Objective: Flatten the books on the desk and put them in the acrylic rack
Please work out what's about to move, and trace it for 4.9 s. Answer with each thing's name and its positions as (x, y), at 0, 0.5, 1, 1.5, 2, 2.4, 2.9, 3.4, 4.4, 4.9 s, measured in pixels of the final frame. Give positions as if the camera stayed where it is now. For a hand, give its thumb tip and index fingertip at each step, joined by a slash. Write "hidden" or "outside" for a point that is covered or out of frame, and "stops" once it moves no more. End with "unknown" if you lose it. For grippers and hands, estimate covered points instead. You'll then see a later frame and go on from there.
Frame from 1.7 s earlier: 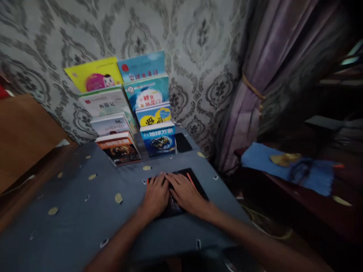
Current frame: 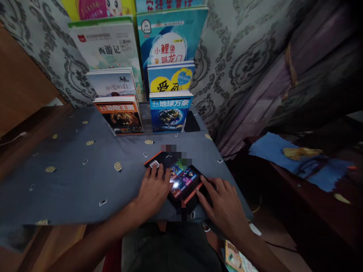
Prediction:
red and black paperback book (名胜典故): (177, 180) (175, 178) (175, 179) (166, 172) (168, 172) (170, 169) (171, 170) (170, 170) (165, 167) (168, 165)
left hand: (170, 183)/(169, 170) (163, 167)/(162, 158) (164, 166)/(162, 157) (160, 159)/(164, 152) (168, 211)/(177, 199) (180, 196)/(182, 186) (180, 187)/(180, 183) (181, 198)/(182, 187) (183, 176)/(177, 169) (188, 169)/(180, 165)
right hand: (198, 190)/(198, 178) (173, 168)/(165, 160) (177, 156)/(170, 148) (183, 151)/(178, 147) (180, 153)/(174, 150) (180, 153)/(175, 149) (181, 153)/(174, 151) (179, 159)/(173, 155) (198, 163)/(191, 161) (204, 156)/(200, 150)

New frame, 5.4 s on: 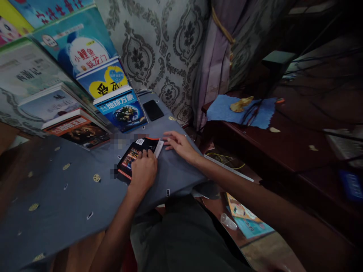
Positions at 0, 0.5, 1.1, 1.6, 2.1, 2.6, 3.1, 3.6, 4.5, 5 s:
red and black paperback book (名胜典故): (138, 159) (138, 161) (138, 162) (140, 162) (136, 168) (136, 175) (140, 190) (109, 167) (141, 165) (141, 165)
left hand: (153, 155)/(150, 153) (154, 159)/(149, 152) (123, 180)/(122, 170) (118, 180)/(121, 169) (117, 181)/(118, 169) (115, 181)/(117, 172) (148, 214)/(145, 196) (67, 156)/(66, 142) (122, 165)/(124, 158) (122, 164)/(122, 155)
right hand: (167, 140)/(162, 135) (162, 148)/(157, 147) (146, 163)/(140, 159) (130, 156)/(129, 148) (140, 199)/(130, 181) (149, 206)/(137, 193) (151, 210)/(140, 214) (136, 167)/(141, 170) (124, 164)/(115, 158) (146, 140)/(139, 139)

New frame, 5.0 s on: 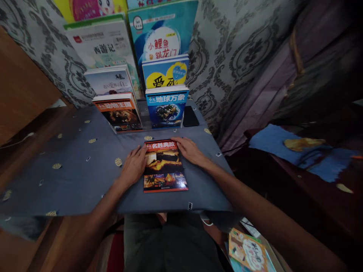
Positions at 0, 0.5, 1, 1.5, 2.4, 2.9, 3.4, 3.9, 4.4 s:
left hand: (147, 158)/(148, 148) (166, 147)/(169, 143) (165, 146)/(168, 140) (164, 145)/(168, 141) (182, 190)/(181, 182) (161, 177)/(163, 168) (161, 177)/(163, 165) (153, 162)/(151, 152) (148, 143)/(149, 146)
right hand: (177, 143)/(169, 139) (181, 139)/(174, 135) (181, 136)/(177, 130) (179, 134)/(175, 132) (174, 144)/(168, 142) (146, 161)/(141, 158) (161, 163)/(159, 153) (163, 168)/(163, 156) (164, 167)/(164, 154)

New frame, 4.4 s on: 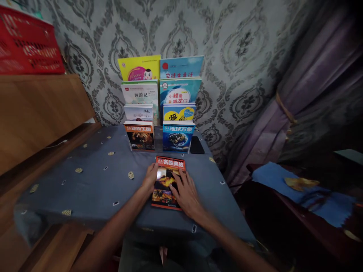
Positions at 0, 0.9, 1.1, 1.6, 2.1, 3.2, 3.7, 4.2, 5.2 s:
red and black paperback book (名胜典故): (168, 183) (157, 169) (154, 172) (138, 162) (137, 142) (141, 135) (142, 132) (143, 134) (144, 137)
left hand: (160, 160)/(159, 164) (137, 154)/(145, 155) (137, 167)/(141, 167) (127, 155)/(128, 150) (125, 137)/(126, 136) (127, 133)/(129, 133) (134, 127)/(131, 114) (133, 126)/(136, 118) (129, 130)/(131, 118)
right hand: (171, 185)/(171, 173) (172, 172)/(168, 167) (171, 176)/(165, 171) (156, 160)/(146, 155) (151, 141)/(146, 138) (154, 137)/(151, 128) (153, 138)/(152, 128) (153, 138)/(152, 129) (151, 135)/(153, 121)

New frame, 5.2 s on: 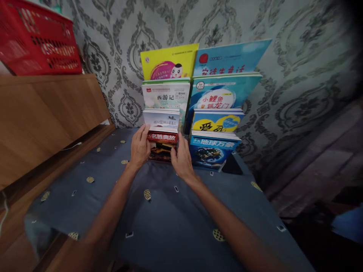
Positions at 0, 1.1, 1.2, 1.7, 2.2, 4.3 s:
left hand: (146, 140)/(149, 125) (149, 145)/(147, 132) (150, 147)/(146, 135) (154, 153)/(145, 141) (147, 161)/(143, 151) (222, 249)/(257, 249)
right hand: (173, 148)/(178, 130) (170, 148)/(178, 132) (170, 148)/(178, 133) (174, 150)/(181, 135) (180, 189)/(179, 169) (200, 212)/(193, 202)

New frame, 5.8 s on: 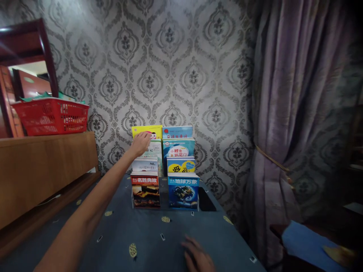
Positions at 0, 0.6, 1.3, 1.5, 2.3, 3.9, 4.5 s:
left hand: (149, 139)/(152, 136) (157, 127)/(160, 128) (156, 126)/(160, 127) (156, 127)/(160, 127) (160, 133)/(160, 127) (152, 251)/(161, 251) (154, 258)/(162, 255)

